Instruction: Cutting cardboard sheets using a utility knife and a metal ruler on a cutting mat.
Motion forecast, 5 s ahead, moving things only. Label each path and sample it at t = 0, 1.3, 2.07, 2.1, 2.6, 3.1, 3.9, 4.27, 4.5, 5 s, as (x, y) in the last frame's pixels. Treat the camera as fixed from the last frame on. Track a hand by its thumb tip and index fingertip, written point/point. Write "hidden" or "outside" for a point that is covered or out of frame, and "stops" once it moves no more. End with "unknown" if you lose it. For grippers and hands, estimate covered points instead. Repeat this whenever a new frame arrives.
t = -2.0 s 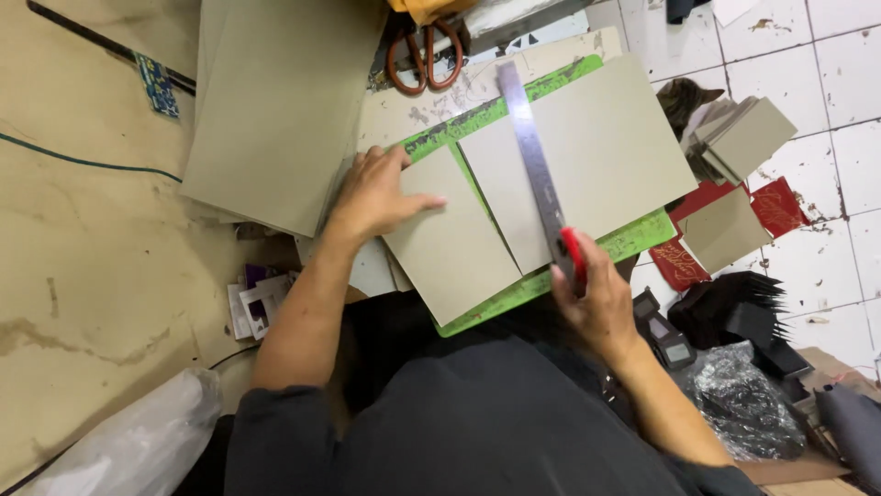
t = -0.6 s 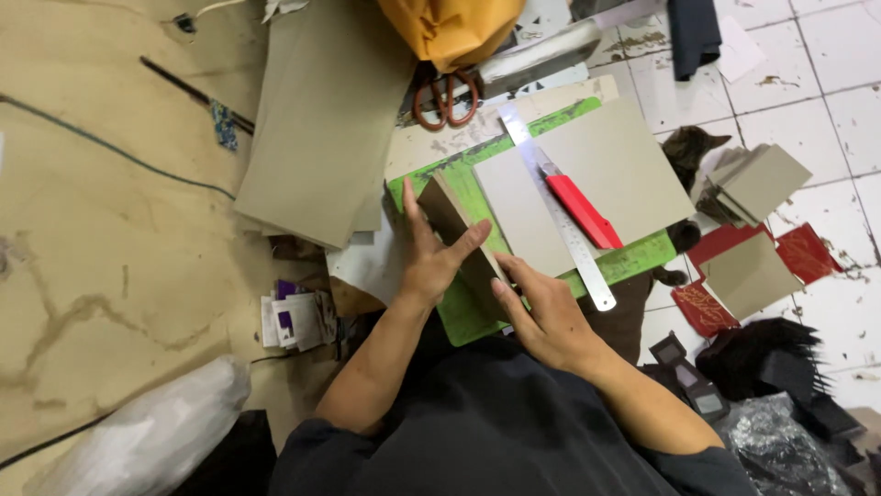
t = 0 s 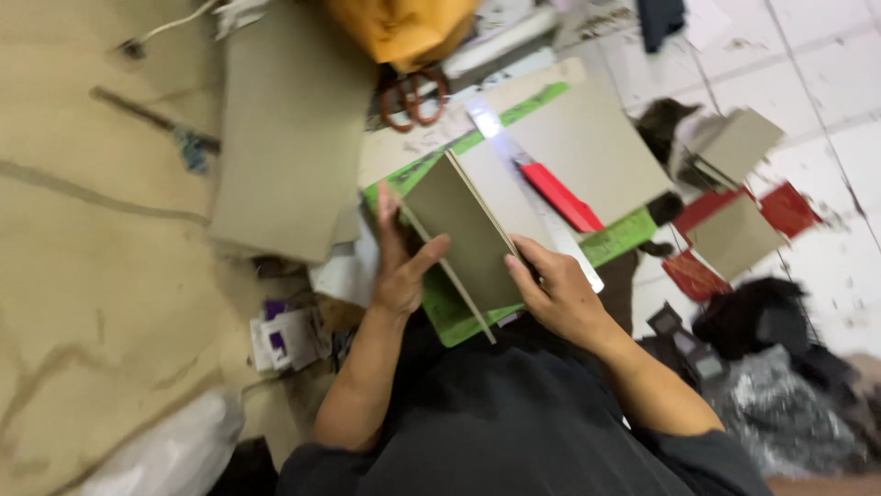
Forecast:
red utility knife: (556, 194) (556, 194) (599, 228) (594, 235) (587, 241) (642, 239) (543, 209) stops
metal ruler: (534, 196) (534, 196) (534, 196) (534, 196) (534, 196) (623, 142) (552, 157) stops
small grey cardboard sheet: (443, 267) (417, 243) (499, 203) (500, 203) (526, 211) (455, 231) (454, 233) (459, 244) (467, 249) (472, 253)
large grey cardboard sheets: (578, 165) (578, 165) (578, 165) (578, 165) (578, 165) (500, 180) (469, 155) (478, 205) (476, 233) (505, 243)
bunch of small grey cardboard pieces: (465, 231) (743, 139) stops
left hand: (442, 237)/(375, 184) (496, 159)/(461, 126) (461, 163)/(448, 156) (464, 162)/(448, 155) (501, 178)/(467, 161) (427, 212)/(419, 198) (404, 245)/(392, 225) (415, 252)/(391, 232) (411, 255)/(377, 226) (405, 260)/(391, 241)
right hand: (504, 261)/(493, 237) (713, 192)/(717, 178) (576, 256)/(608, 235) (573, 265)/(607, 241) (578, 263)/(594, 243) (618, 251)/(645, 229) (523, 230)/(532, 188) (538, 242)/(538, 206) (536, 248)/(536, 213) (547, 251)/(552, 216)

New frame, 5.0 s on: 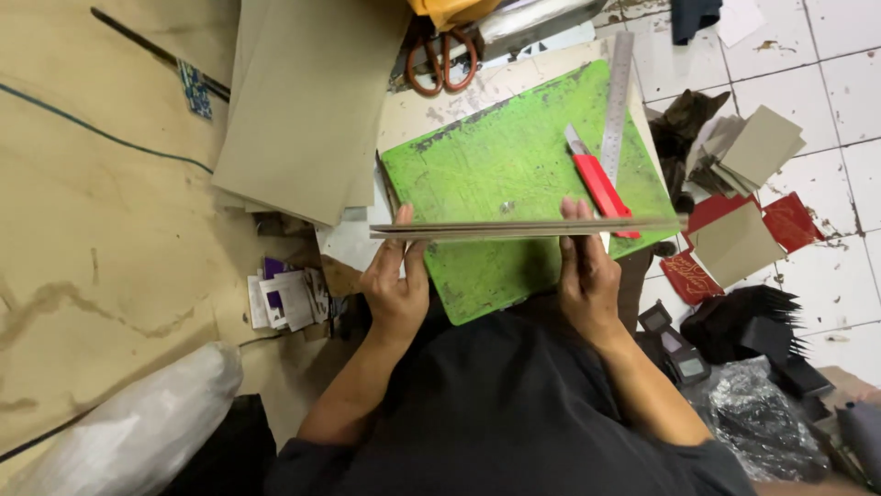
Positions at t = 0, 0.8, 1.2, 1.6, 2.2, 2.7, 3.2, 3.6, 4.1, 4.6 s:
red utility knife: (597, 183) (597, 183) (597, 183) (672, 187) (668, 224) (625, 216) (556, 139) (538, 134) (590, 158) (607, 224)
metal ruler: (614, 131) (614, 131) (614, 131) (640, 136) (643, 171) (577, 199) (576, 202) (576, 202) (576, 202) (574, 191)
small grey cardboard sheet: (489, 234) (457, 256) (439, 245) (460, 234) (459, 207) (469, 203) stops
large grey cardboard sheets: (523, 227) (487, 182) (505, 176) (534, 186) (540, 173) stops
left hand: (420, 235)/(408, 213) (385, 237)/(385, 219) (396, 187)/(400, 179) (447, 169)/(453, 163) (460, 150)/(452, 145) (459, 148)/(448, 137) (410, 244)/(392, 223) (416, 253)/(399, 228) (457, 229)/(435, 186) (501, 227)/(481, 153)
right hand: (567, 241)/(578, 204) (527, 285)/(528, 297) (593, 197)/(617, 160) (637, 202)/(660, 204) (647, 252)/(665, 259) (615, 254)/(625, 255) (605, 200)/(624, 191) (605, 198)/(620, 190) (620, 224)/(639, 222) (586, 291)/(618, 284)

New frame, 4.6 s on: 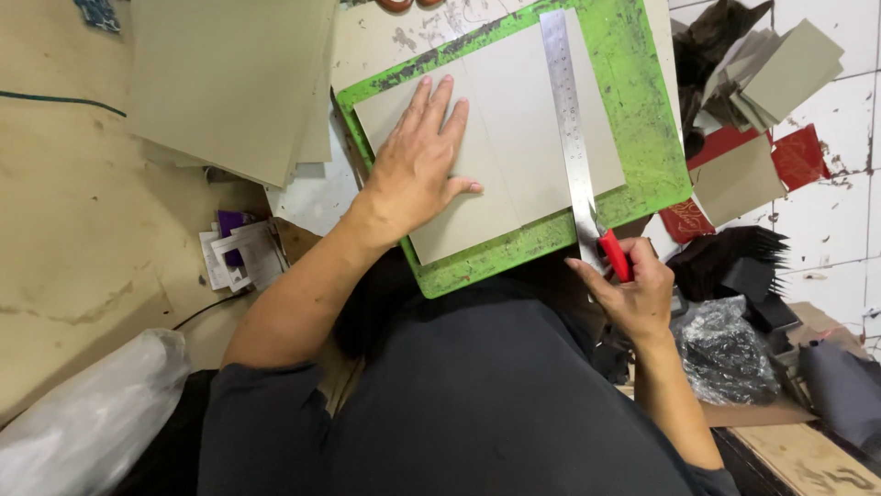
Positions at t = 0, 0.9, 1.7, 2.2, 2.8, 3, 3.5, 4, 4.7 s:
red utility knife: (613, 254) (502, 235) (508, 228) (515, 234) (517, 229) (509, 231) (505, 234) (500, 236) (481, 22)
metal ruler: (574, 145) (478, 139) (475, 139) (474, 139) (476, 140) (475, 139) (476, 143) (476, 142) (484, 158)
left hand: (483, 193)/(463, 98) (479, 195)/(454, 84) (477, 198)/(456, 83) (484, 194)/(455, 82) (483, 195)/(456, 84) (483, 194)/(455, 83) (484, 194)/(455, 81) (487, 192)/(453, 80) (494, 200)/(459, 95)
right hand: (576, 265)/(612, 257) (506, 269)/(516, 223) (508, 269)/(517, 221) (509, 271)/(523, 220) (519, 268)/(523, 223) (525, 279)/(522, 222) (523, 281)/(518, 224) (519, 275)/(517, 225) (529, 172)/(529, 123)

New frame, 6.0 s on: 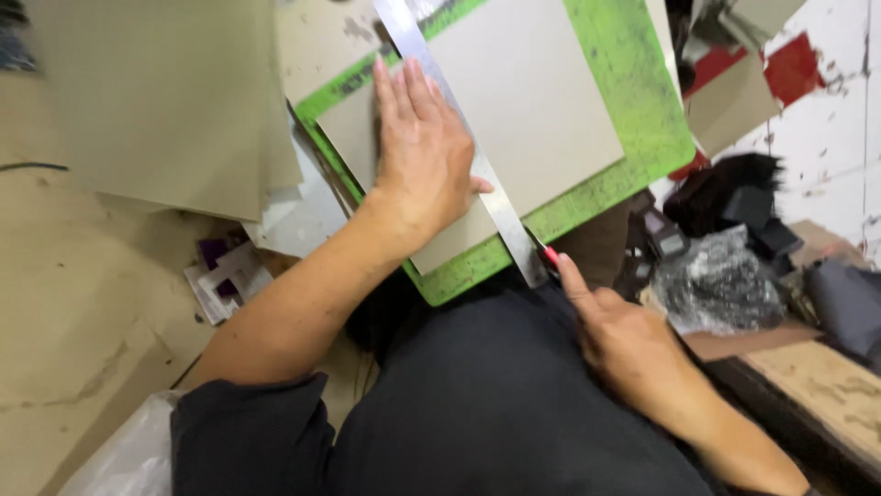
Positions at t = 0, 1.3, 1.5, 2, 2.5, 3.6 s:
red utility knife: (551, 258) (552, 266) (565, 193) (444, 75) (547, 263) (499, 171)
left hand: (490, 188)/(436, 82) (491, 191)/(435, 84) (489, 190)/(434, 83) (462, 136)/(431, 81) (489, 192)/(434, 84) (490, 195)/(437, 88)
right hand: (585, 329)/(562, 256) (588, 340)/(567, 268) (584, 272)/(584, 190) (483, 143)/(456, 73) (581, 336)/(561, 268) (542, 252)/(507, 169)

